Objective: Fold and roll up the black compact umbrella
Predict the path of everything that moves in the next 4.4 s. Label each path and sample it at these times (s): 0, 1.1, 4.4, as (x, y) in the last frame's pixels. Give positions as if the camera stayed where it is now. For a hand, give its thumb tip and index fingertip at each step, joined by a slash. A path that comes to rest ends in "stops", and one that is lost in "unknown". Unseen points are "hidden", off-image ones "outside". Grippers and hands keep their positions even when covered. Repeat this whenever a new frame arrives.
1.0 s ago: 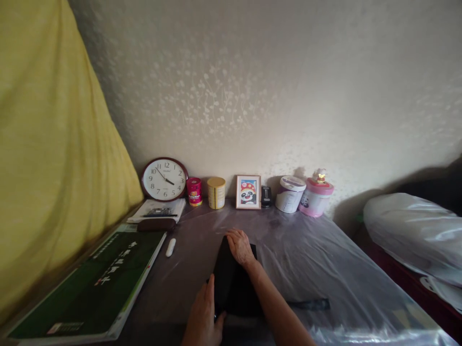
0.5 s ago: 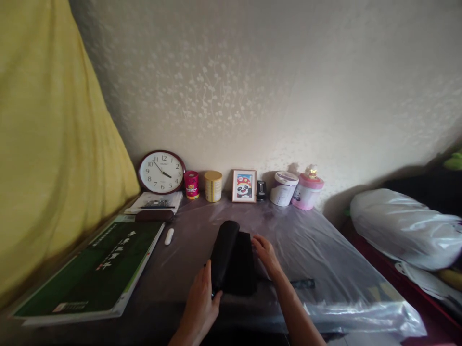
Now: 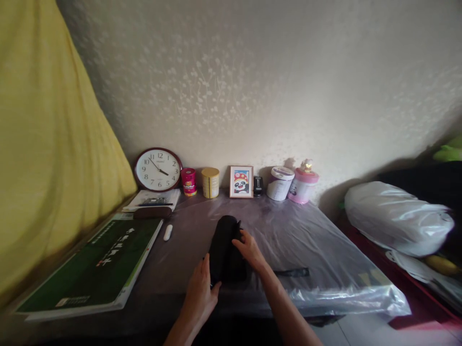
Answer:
black compact umbrella: (225, 251) (225, 245) (244, 245)
left hand: (213, 279)/(208, 255) (214, 280)/(213, 253) (240, 302)/(227, 267)
right hand: (234, 240)/(236, 230) (216, 260)/(210, 257) unknown

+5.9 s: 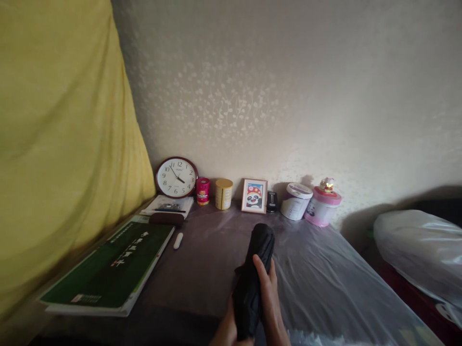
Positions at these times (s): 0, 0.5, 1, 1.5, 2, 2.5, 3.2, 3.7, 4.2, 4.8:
black compact umbrella: (253, 277) (249, 277) (248, 279) (244, 276) (237, 274) (237, 275) (237, 279) (236, 278) stops

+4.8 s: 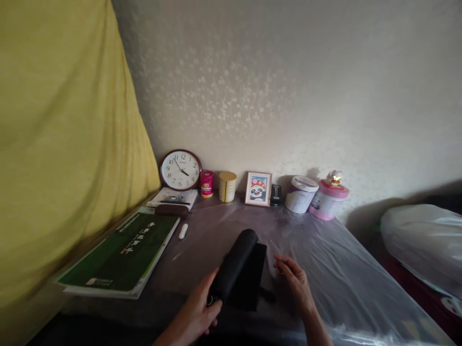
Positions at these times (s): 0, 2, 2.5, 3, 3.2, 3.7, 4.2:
black compact umbrella: (238, 269) (242, 257) (246, 257) (259, 268) (262, 270) (259, 272) (260, 274)
left hand: (216, 300)/(218, 269) (225, 306)/(218, 305) (234, 292)/(232, 289) (230, 295)/(235, 258) (233, 298)/(235, 259) (232, 306)/(237, 263) (236, 307)/(245, 279)

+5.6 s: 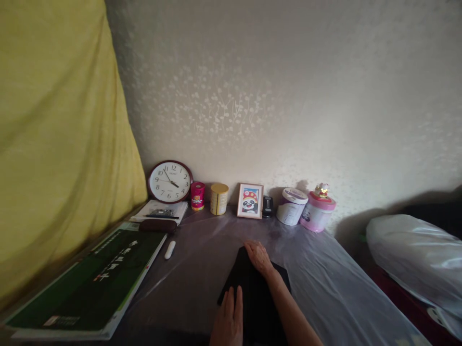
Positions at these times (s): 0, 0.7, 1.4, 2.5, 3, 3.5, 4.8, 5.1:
left hand: (227, 328)/(240, 291) outside/(237, 290) outside/(237, 291) (235, 324)/(240, 306) (238, 323)/(243, 303) (240, 331)/(241, 287) (230, 339)/(237, 286) (228, 342)/(234, 288)
right hand: (247, 244)/(241, 245) (284, 260)/(280, 256) (273, 269)/(269, 272) (230, 278)/(223, 280) (231, 281)/(224, 282) (239, 255)/(233, 258) (276, 266)/(272, 270) (254, 249)/(251, 251)

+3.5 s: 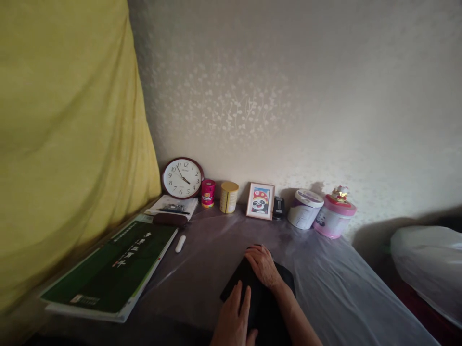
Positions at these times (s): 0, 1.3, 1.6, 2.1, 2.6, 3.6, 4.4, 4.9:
left hand: (246, 333)/(248, 289) (236, 340)/(245, 288) (234, 343)/(242, 288) (235, 335)/(234, 298) (247, 321)/(249, 294) (247, 328)/(245, 286) (233, 334)/(242, 284) (232, 339)/(241, 286)
right hand: (248, 255)/(242, 258) (286, 271)/(282, 275) (263, 252)/(260, 253) (248, 261)/(245, 257) (242, 289)/(232, 277) (258, 245)/(253, 242) (286, 271)/(282, 278) (285, 264)/(282, 277)

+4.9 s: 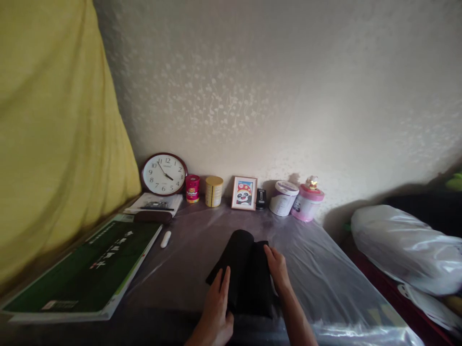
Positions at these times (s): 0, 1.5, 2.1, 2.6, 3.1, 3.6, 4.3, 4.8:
left hand: (220, 315)/(227, 269) (226, 310)/(231, 272) (219, 318)/(226, 269) (218, 303)/(218, 263) (218, 305)/(218, 263) (218, 308)/(220, 264) (221, 318)/(225, 269) (221, 317)/(225, 276)
right hand: (266, 245)/(264, 257) (231, 259)/(224, 258) (249, 235)/(245, 231) (269, 263)/(265, 258) (262, 253)/(261, 258) (262, 251)/(261, 261) (254, 235)/(250, 242) (236, 236)/(236, 237)

